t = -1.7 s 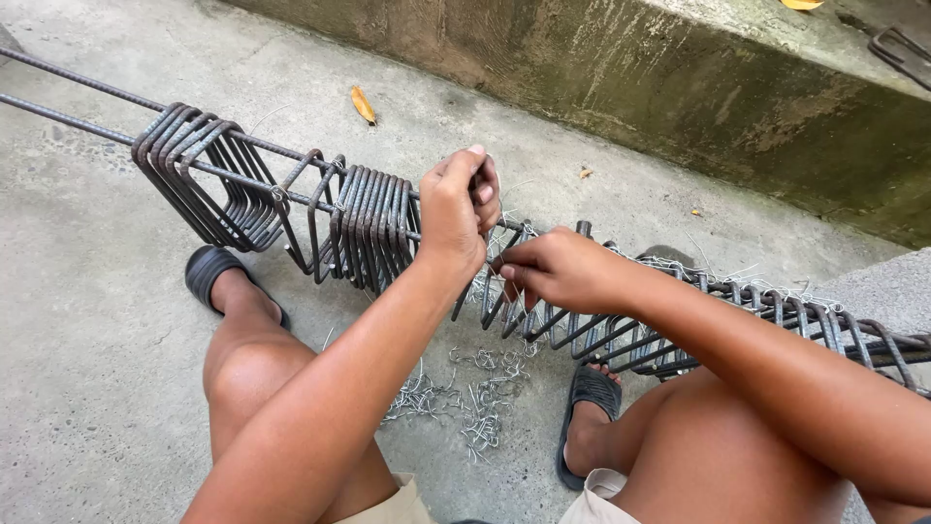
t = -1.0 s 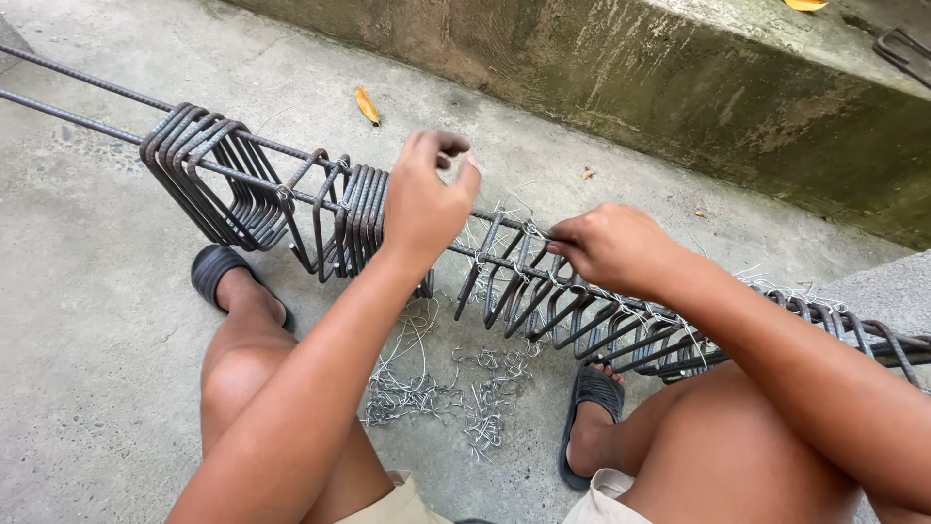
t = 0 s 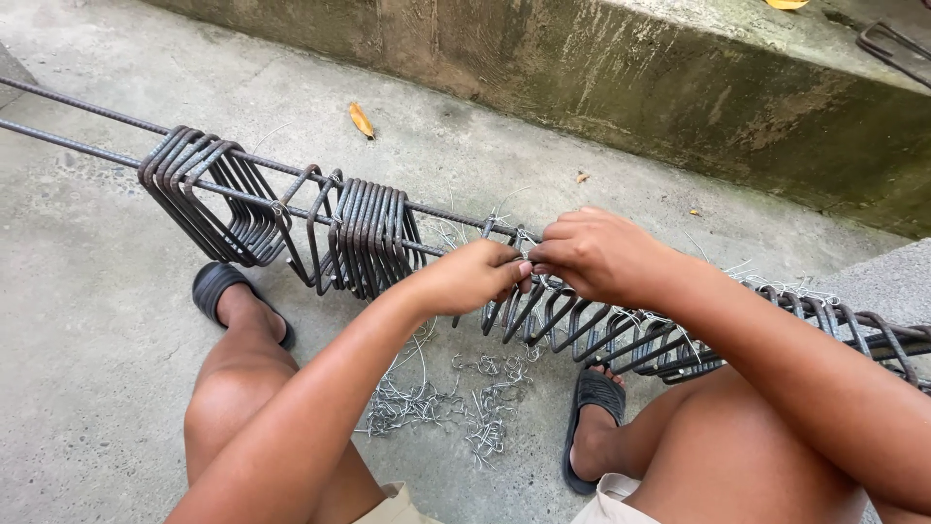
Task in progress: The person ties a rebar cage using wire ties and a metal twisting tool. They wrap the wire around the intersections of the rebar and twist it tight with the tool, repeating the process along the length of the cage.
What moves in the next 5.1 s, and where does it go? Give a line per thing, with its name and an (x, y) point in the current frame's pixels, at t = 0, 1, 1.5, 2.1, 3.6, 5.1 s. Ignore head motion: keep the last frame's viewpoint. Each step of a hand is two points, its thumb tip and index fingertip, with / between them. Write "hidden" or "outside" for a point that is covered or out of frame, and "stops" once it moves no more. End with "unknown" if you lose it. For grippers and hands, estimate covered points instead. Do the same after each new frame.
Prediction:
thin folded wire tie: (529, 262) (534, 260) (525, 234) (546, 232) (538, 241) (548, 255)
left hand: (525, 267)/(518, 297) (533, 263)/(523, 291) (522, 241)/(518, 272) (540, 235)/(538, 273) (536, 248)/(534, 262) (536, 264)/(551, 285)
right hand: (537, 266)/(549, 262) (548, 255)/(546, 267) (535, 229)/(549, 226) (550, 229)/(558, 236) (552, 242)/(564, 244) (559, 257)/(574, 257)

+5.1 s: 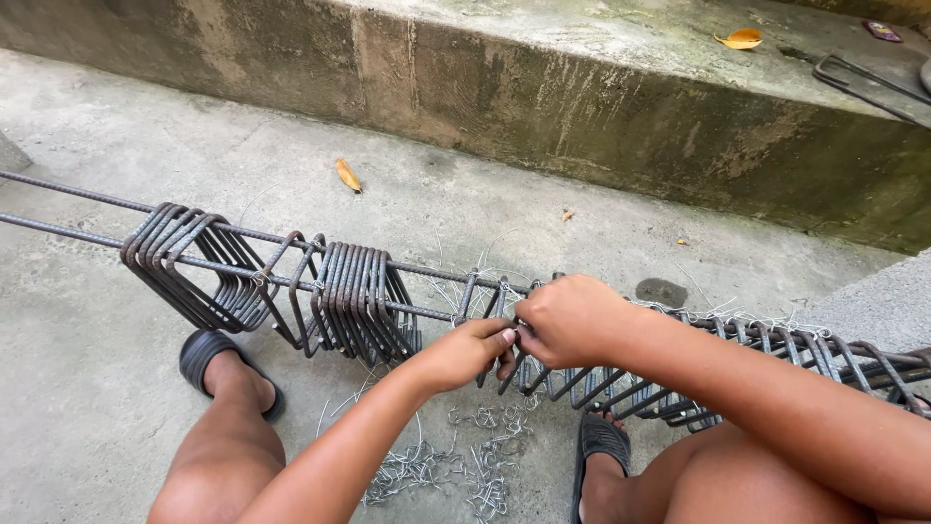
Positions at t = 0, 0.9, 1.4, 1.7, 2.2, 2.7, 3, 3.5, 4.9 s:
thin folded wire tie: (515, 327) (514, 323) (523, 338) (519, 330) (510, 315) (519, 332) (526, 328) (518, 233) (514, 289)
left hand: (504, 338)/(522, 357) (512, 330)/(524, 343) (519, 366)/(507, 358) (531, 334)/(520, 344) (509, 332)/(498, 340) (514, 344)/(502, 354) (524, 341)/(512, 349) (471, 276)/(484, 268) (499, 304)/(515, 322)
right hand: (525, 331)/(542, 328) (531, 323)/(544, 320) (547, 345)/(558, 345) (538, 336)/(550, 337) (516, 327)/(535, 328) (529, 338)/(543, 347) (536, 336)/(552, 342) (554, 258)/(572, 281) (530, 273)/(533, 270)

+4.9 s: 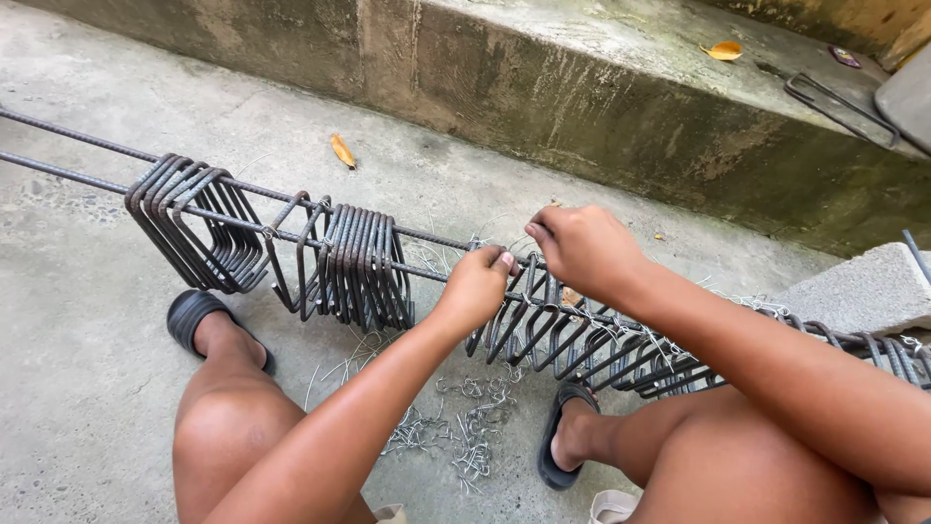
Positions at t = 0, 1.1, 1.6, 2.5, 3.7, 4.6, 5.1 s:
thin folded wire tie: (519, 246) (489, 244) (487, 239) (516, 209) (577, 184) (606, 186) (592, 186)
rectangular rebar stirrup: hidden hidden hidden hidden (382, 300) (397, 298) (421, 295)
left hand: (505, 260)/(517, 279) (481, 242)/(485, 255) (498, 252)/(484, 268) (542, 211)/(539, 239) (365, 262)/(359, 266) (410, 265)/(402, 280) (430, 265)/(420, 286)
right hand: (537, 230)/(537, 230) (530, 234)/(516, 238) (513, 270)/(525, 261) (551, 244)/(551, 245) (560, 239)/(561, 236) (589, 243)/(593, 240) (580, 242)/(583, 239)

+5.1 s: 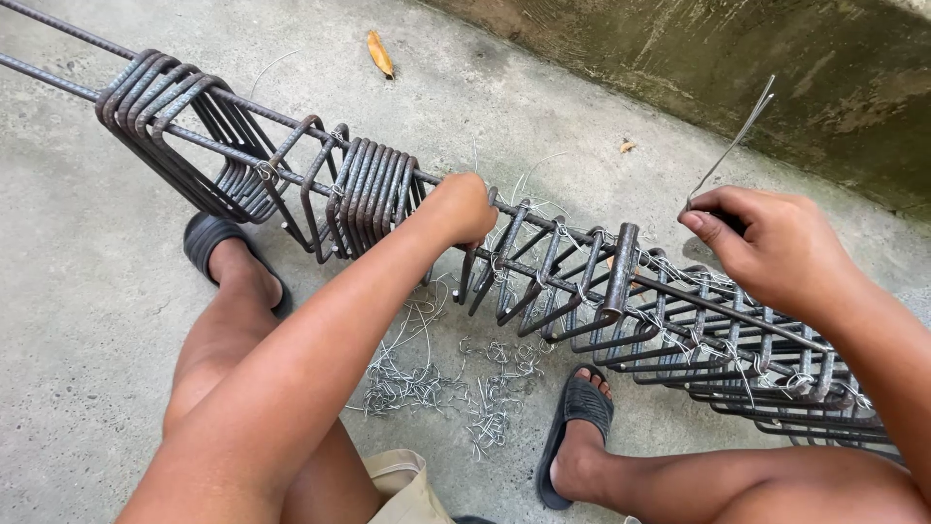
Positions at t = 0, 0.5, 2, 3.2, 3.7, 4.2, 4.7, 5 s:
thin folded wire tie: (732, 144) (734, 141) (724, 146) (564, 155) (461, 111) (494, 145) (507, 149) (504, 148)
rectangular rebar stirrup: (471, 256) (486, 274) (469, 251) hidden (476, 219) stops
left hand: (485, 215)/(470, 240) (522, 235)/(488, 230) (467, 225)/(459, 238) (553, 188)/(545, 200) (441, 108)/(443, 113) (479, 166)/(478, 168) (494, 181)/(494, 185) (495, 181)/(495, 184)
right hand: (693, 222)/(697, 216) (698, 219)/(700, 214) (704, 218)/(701, 214) (569, 209)/(568, 199) (603, 205)/(599, 184) (567, 206)/(565, 195) (522, 227)/(532, 208) (518, 230)/(527, 221)

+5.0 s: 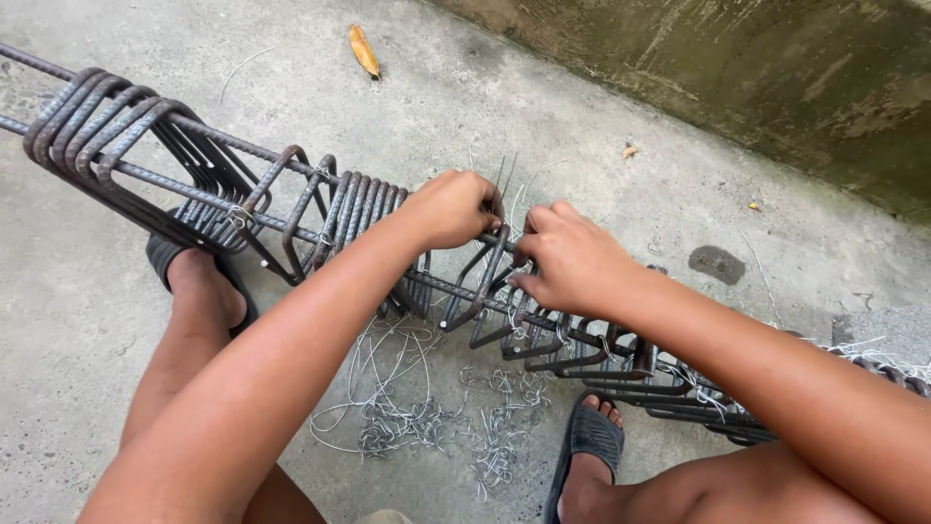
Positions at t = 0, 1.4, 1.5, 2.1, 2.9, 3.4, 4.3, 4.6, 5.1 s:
T-handled metal twisting hook: (644, 357) (644, 357) (644, 357) (644, 357) (644, 357) (644, 357) (650, 333) (640, 346) (717, 364)
thin folded wire tie: (503, 186) (502, 198) (505, 201) (499, 217) (493, 229) (496, 230) (492, 224) (518, 237) (490, 225)
left hand: (494, 224)/(493, 225) (492, 218)/(490, 216) (495, 219)/(493, 220) (487, 231)/(490, 227) (492, 272)/(508, 237) (493, 252)/(467, 255) (492, 246)/(464, 255) (511, 261)/(482, 266) (495, 251)/(466, 256)
right hand: (520, 278)/(530, 266) (515, 247)/(531, 241) (517, 240)/(526, 236) (505, 223)/(508, 217) (500, 225)/(499, 219) (624, 213)/(616, 206) (635, 328)/(666, 341) (614, 332)/(666, 362) (689, 342)/(725, 368)

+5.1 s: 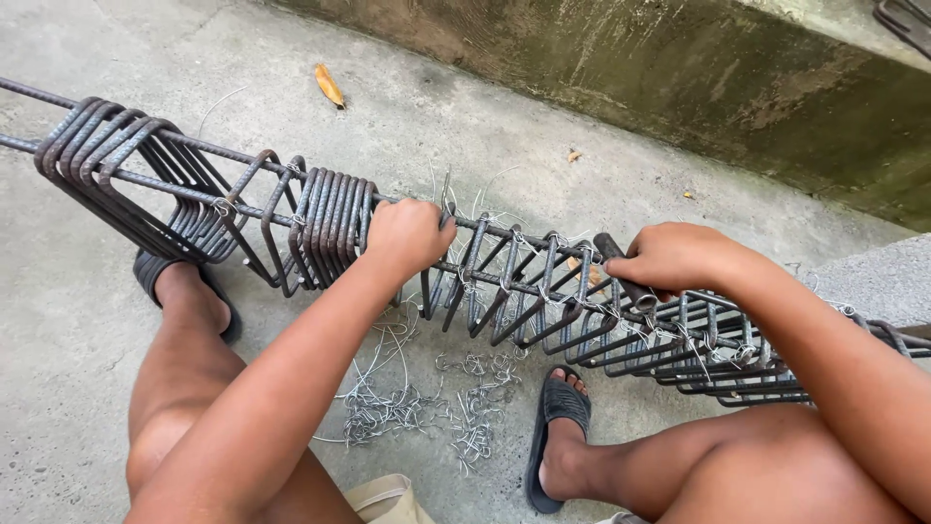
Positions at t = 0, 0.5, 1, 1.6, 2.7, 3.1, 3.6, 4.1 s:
T-handled metal twisting hook: (627, 274) (649, 282) (648, 286) (719, 280) (771, 238) (667, 154) (545, 169) (603, 163)
thin folded wire tie: (445, 198) (444, 198) (449, 195) (447, 196) (448, 179) stops
left hand: (453, 224)/(430, 233) (448, 224)/(421, 242) (449, 227)/(423, 236) (456, 220)/(420, 244) (441, 185)/(425, 205) (539, 160)/(567, 162) (505, 139)/(527, 185) (436, 174)/(428, 172)
right hand: (616, 274)/(649, 296) (626, 282)/(673, 298) (627, 281)/(676, 300) (710, 278)/(753, 292) (793, 255)/(796, 243) (718, 171)/(680, 169) (605, 287)/(565, 219) (651, 262)/(616, 228)

